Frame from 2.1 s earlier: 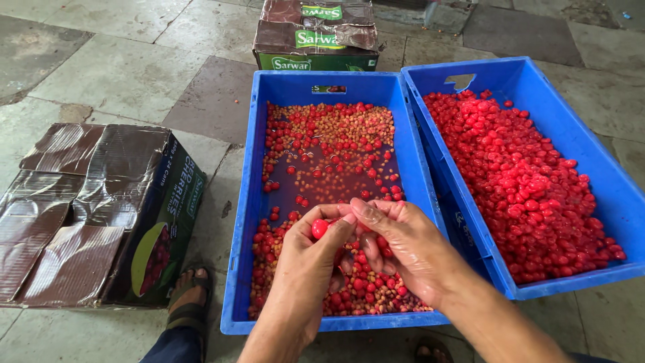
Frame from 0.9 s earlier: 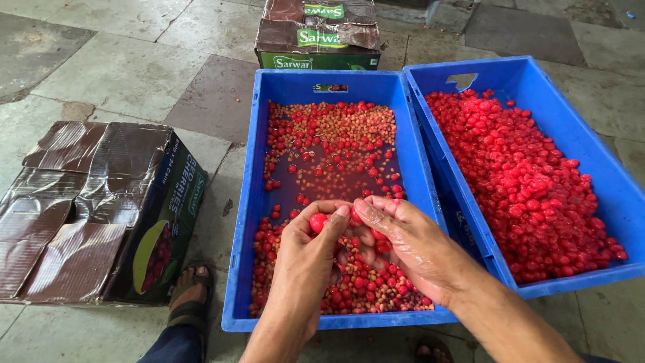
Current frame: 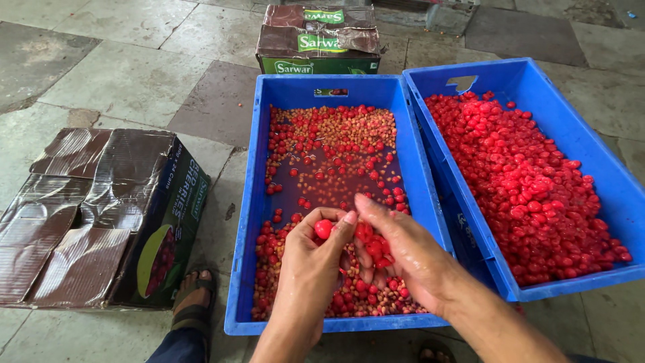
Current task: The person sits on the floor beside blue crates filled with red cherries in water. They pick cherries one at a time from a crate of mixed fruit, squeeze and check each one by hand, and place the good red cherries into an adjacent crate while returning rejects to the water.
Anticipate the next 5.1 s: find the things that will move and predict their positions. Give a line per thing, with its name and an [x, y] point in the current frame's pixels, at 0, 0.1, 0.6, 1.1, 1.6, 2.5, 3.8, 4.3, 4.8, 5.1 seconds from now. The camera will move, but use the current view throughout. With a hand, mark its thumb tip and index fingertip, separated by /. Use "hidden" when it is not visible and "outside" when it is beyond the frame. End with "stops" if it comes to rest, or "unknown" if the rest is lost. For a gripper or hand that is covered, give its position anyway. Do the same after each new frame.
handful of red cherries: [365, 240] [363, 240] [382, 232] [345, 243] [338, 230] [366, 227] [366, 240] [375, 244] [352, 238] [361, 239]
left hand: [350, 217]/[354, 226] [349, 219]/[353, 225] [352, 220]/[354, 227] [336, 210]/[352, 224] [345, 216]/[351, 220] [344, 217]/[350, 218] [357, 223]/[363, 224] [311, 211]/[336, 206] [336, 211]/[342, 210] [345, 216]/[352, 223]
right hand: [365, 208]/[358, 239] [356, 212]/[356, 238] [381, 204]/[375, 224] [341, 230]/[337, 229] [356, 211]/[363, 239] [373, 204]/[360, 220] [364, 211]/[362, 234] [370, 196]/[380, 229] [351, 212]/[351, 234] [364, 210]/[361, 232]

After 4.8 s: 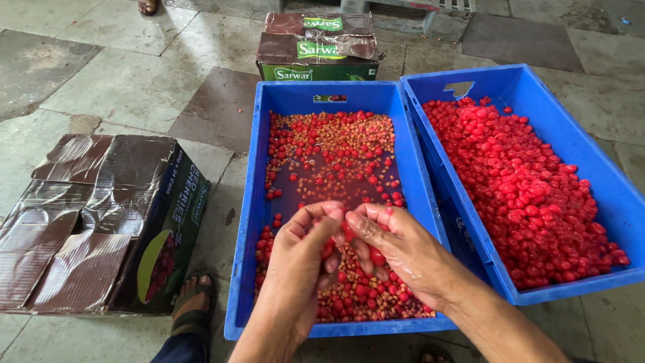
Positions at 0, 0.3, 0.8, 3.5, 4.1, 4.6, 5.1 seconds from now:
handful of red cherries: [351, 242] [360, 243] [365, 252] hidden [362, 256] [363, 258] [367, 244]
left hand: [334, 216]/[341, 214] [344, 221]/[351, 228] [320, 231]/[329, 212] [329, 227]/[325, 219] [350, 235]/[357, 230] [333, 220]/[348, 212] [348, 224]/[352, 223]
right hand: [350, 216]/[350, 238] [363, 215]/[359, 237] [361, 219]/[360, 236] [332, 228]/[345, 240] [355, 218]/[352, 240] [350, 226]/[338, 231] [363, 213]/[356, 229]

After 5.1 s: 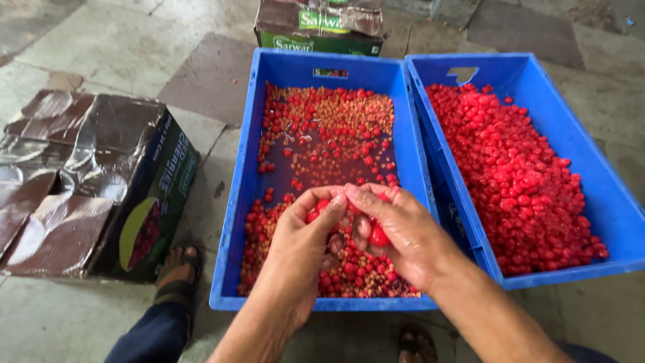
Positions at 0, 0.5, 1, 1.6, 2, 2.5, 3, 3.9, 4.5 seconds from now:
handful of red cherries: [361, 222] [370, 215] [364, 215] [373, 216] [371, 214] [383, 219] [373, 225] [366, 229] [379, 226]
left hand: [343, 200]/[346, 200] [300, 190]/[322, 178] [341, 188]/[350, 192] [319, 184]/[339, 179] [345, 180]/[352, 186] [322, 194]/[328, 163] [345, 187]/[354, 190] [332, 207]/[350, 162] [348, 191]/[354, 196]
right hand: [358, 191]/[350, 207] [374, 174]/[360, 191] [360, 182]/[352, 205] [358, 174]/[349, 181] [361, 173]/[352, 195] [367, 169]/[371, 194] [361, 181]/[349, 197] [349, 191]/[339, 204] [367, 190]/[359, 203]

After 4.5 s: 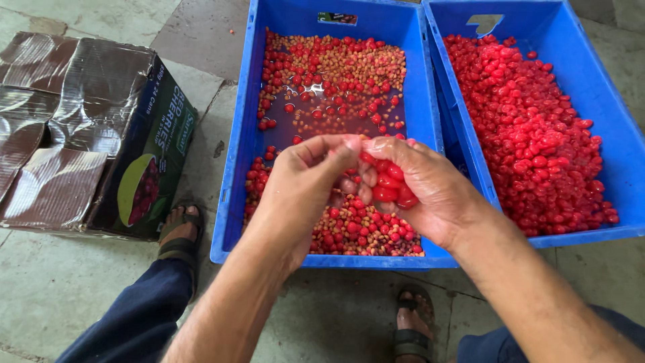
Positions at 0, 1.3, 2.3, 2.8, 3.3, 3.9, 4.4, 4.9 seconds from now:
left hand: [356, 143]/[362, 149] [351, 150]/[362, 155] [304, 172]/[294, 167] [324, 164]/[317, 153] [373, 183]/[361, 164] [331, 125]/[317, 117] [342, 148]/[325, 142] [362, 109]/[354, 113]
right hand: [376, 144]/[367, 158] [367, 149]/[355, 157] [543, 71]/[535, 77] [479, 93]/[468, 100] [378, 225]/[388, 187] [351, 248]/[353, 209] [371, 239]/[377, 227] [372, 179]/[376, 176]

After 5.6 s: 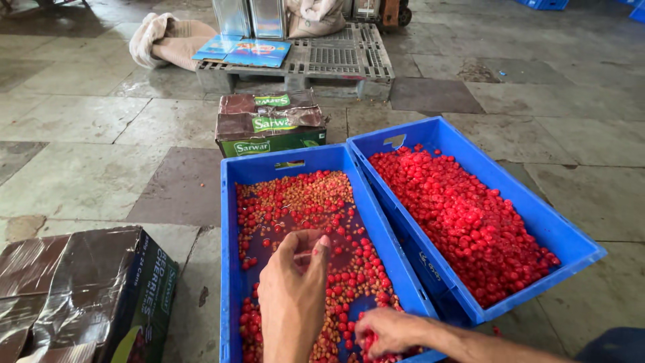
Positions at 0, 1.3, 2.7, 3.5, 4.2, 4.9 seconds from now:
handful of red cherries: [369, 341] [297, 288] [310, 271] [318, 268] [316, 273] [318, 281]
left hand: [325, 238]/[313, 238] [294, 257]/[303, 253] [317, 248]/[322, 246] [329, 256]/[328, 243] [313, 243]/[315, 246] [318, 253]/[326, 254]
right hand: [366, 356]/[362, 341] [332, 257]/[342, 250] [331, 243]/[336, 268] [332, 244]/[335, 265] [326, 246]/[331, 272] [331, 246]/[325, 263]

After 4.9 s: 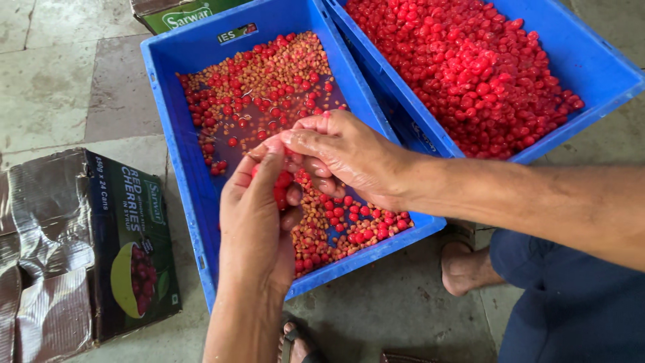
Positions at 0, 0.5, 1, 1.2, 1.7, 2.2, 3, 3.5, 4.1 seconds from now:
handful of red cherries: [280, 179] [282, 167] [273, 178] [270, 177] [298, 163] [297, 171] [278, 176] [292, 162] [272, 174]
left hand: [272, 147]/[285, 145] [249, 147]/[248, 153] [248, 135]/[269, 148] [257, 138]/[265, 146] [280, 142]/[283, 141] [273, 148]/[278, 146] [265, 146]/[274, 145] [271, 150]/[277, 150] [255, 147]/[268, 114]
right hand: [288, 134]/[286, 157] [283, 139]/[283, 162] [266, 158]/[261, 159] [273, 136]/[293, 165] [293, 119]/[296, 170] [281, 139]/[289, 163] [274, 135]/[295, 169] [286, 131]/[293, 162] [273, 139]/[280, 162]

